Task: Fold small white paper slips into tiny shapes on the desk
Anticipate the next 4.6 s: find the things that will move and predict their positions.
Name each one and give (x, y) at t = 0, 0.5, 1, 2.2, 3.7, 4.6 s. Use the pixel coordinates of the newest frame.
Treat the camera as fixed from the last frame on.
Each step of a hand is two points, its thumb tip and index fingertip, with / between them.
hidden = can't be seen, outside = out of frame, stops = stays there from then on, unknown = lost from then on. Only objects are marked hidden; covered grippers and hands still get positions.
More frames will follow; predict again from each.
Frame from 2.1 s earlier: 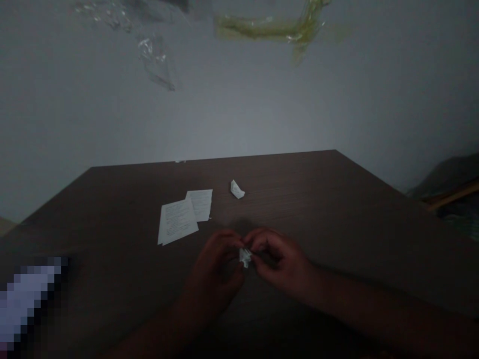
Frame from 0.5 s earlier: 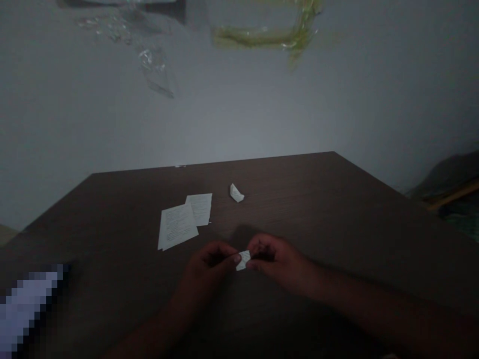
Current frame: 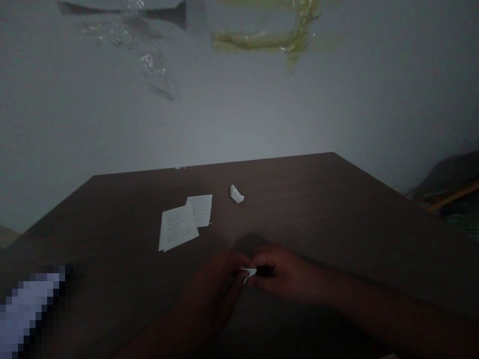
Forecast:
small folded paper boat: (249, 272) (247, 267) (250, 284) (239, 250) (250, 266) (250, 263)
left hand: (241, 274)/(250, 271) (240, 270)/(243, 280) (246, 275)/(246, 288) (225, 249)/(219, 257) (240, 276)/(246, 277) (238, 284)/(250, 273)
right hand: (246, 284)/(246, 289) (242, 273)/(257, 286) (245, 279)/(259, 293) (252, 249)/(254, 253) (251, 256)/(247, 246) (251, 280)/(248, 262)

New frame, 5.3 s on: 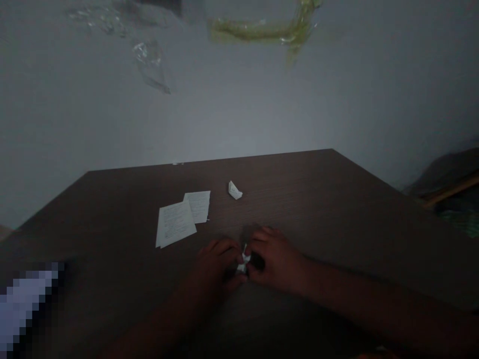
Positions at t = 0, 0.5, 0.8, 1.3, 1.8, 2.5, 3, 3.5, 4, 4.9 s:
small folded paper boat: (244, 261) (243, 264) (244, 259) (244, 265) (247, 262) (248, 259) (241, 257) (240, 257) (249, 250) (247, 247)
left hand: (235, 277)/(243, 268) (235, 275)/(242, 271) (232, 275)/(242, 270) (230, 274)/(243, 271) (230, 271)/(247, 272) (229, 275)/(247, 273) (229, 268)/(241, 263) (230, 269)/(239, 262) (237, 265)/(246, 266) (236, 259)/(243, 260)
right hand: (246, 270)/(245, 260) (246, 263)/(249, 256) (244, 270)/(250, 261) (251, 253)/(255, 249) (252, 251)/(259, 250) (254, 247)/(259, 248) (250, 259)/(253, 260) (249, 270)/(249, 274) (241, 264)/(244, 268) (242, 260)/(241, 265)

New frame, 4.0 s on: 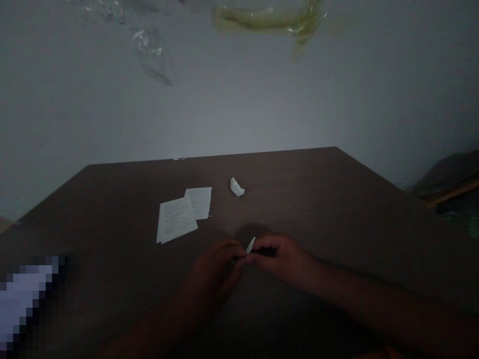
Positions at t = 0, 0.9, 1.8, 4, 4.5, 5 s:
small folded paper boat: (250, 246) (248, 243) (243, 277) (238, 278) (241, 247) (241, 230)
folded white paper boat shape: (237, 187) (237, 187) (237, 187) (219, 228) (218, 226) (229, 237)
left hand: (238, 261)/(248, 262) (237, 255)/(244, 256) (224, 244)/(226, 244) (221, 230)/(219, 223) (221, 228)/(217, 224) (232, 239)/(233, 230)
right hand: (242, 260)/(245, 264) (243, 256)/(242, 261) (259, 229)/(254, 227) (250, 287)/(245, 282) (251, 251)/(251, 252) (247, 238)/(251, 234)

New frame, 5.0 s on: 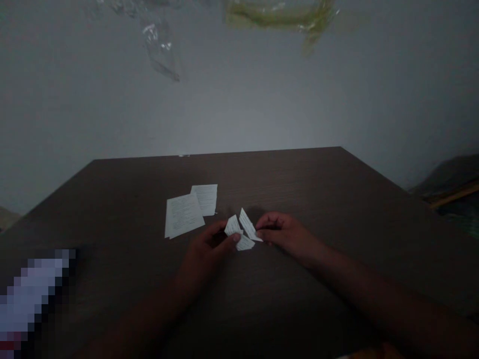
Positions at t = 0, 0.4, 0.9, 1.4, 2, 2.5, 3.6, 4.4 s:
small folded paper boat: (249, 226) (247, 228) (246, 242) (248, 240) (248, 241) (248, 238) (254, 252) hidden
folded white paper boat shape: (237, 233) (237, 234) (245, 247) (248, 247) (248, 247) (250, 249) (254, 256) (254, 256)
left hand: (240, 235)/(240, 226) (240, 236)/(239, 227) (238, 253)/(239, 226) (236, 250)/(245, 244) (239, 250)/(245, 254) (240, 252)/(247, 255) (249, 262)/(254, 253) (249, 260)/(254, 251)
right hand: (254, 235)/(258, 231) (253, 238)/(255, 233) (258, 241)/(249, 244) (255, 250)/(253, 247) (255, 248)/(255, 247) (254, 250)/(251, 248) (261, 247)/(261, 255) (261, 249)/(260, 258)

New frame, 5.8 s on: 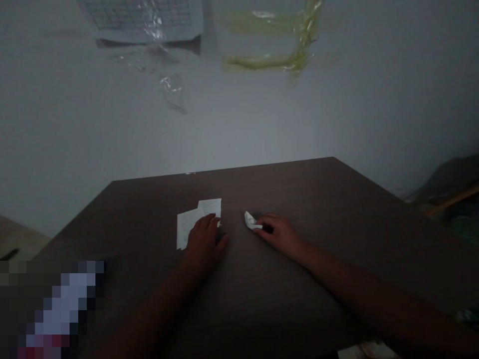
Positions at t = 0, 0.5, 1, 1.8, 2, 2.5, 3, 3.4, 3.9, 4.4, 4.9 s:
folded white paper boat shape: (250, 221) (249, 204) stops
white printed paper slip: (210, 208) (232, 225) (253, 267) (255, 249) (255, 250) (254, 249) (249, 247) stops
left hand: (224, 234)/(224, 219) (245, 262)/(248, 247) (245, 265)/(253, 262) (238, 262)/(243, 258) (237, 262)/(242, 259) (238, 259)/(246, 249) (232, 256)/(237, 250) (230, 266)/(248, 253) (234, 265)/(248, 253) (234, 262)/(246, 251) (238, 260)/(248, 250)
right hand: (255, 230)/(253, 228) (252, 220)/(247, 204) (244, 249)/(239, 249) (260, 232)/(256, 235) (260, 235)/(256, 238) (261, 233)/(260, 236) (273, 224)/(269, 229) (269, 242)/(264, 244) (268, 236)/(265, 238) (277, 213)/(270, 212) (285, 205)/(280, 208)

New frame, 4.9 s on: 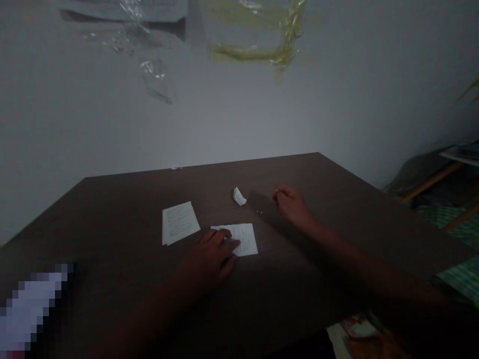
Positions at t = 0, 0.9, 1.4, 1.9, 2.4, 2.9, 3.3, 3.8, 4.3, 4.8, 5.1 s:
white printed paper slip: (238, 237) (239, 242) (237, 233) (245, 236) (243, 241) (241, 245) stops
left hand: (229, 256)/(239, 245) (224, 258)/(237, 247) (226, 260)/(239, 248) (226, 263)/(243, 255) (231, 269)/(248, 258) (221, 248)/(229, 251) (221, 256)/(236, 249) (220, 255)/(235, 246) (227, 260)/(234, 252) (226, 262)/(235, 241) (225, 258)/(238, 242)
right hand: (274, 198)/(269, 201) (260, 225)/(255, 222) (250, 239)/(242, 226) (259, 223)/(254, 218) (259, 244)/(248, 242) (255, 254)/(241, 250) (253, 263)/(239, 253) (252, 271)/(237, 254) (253, 267)/(237, 258) stops

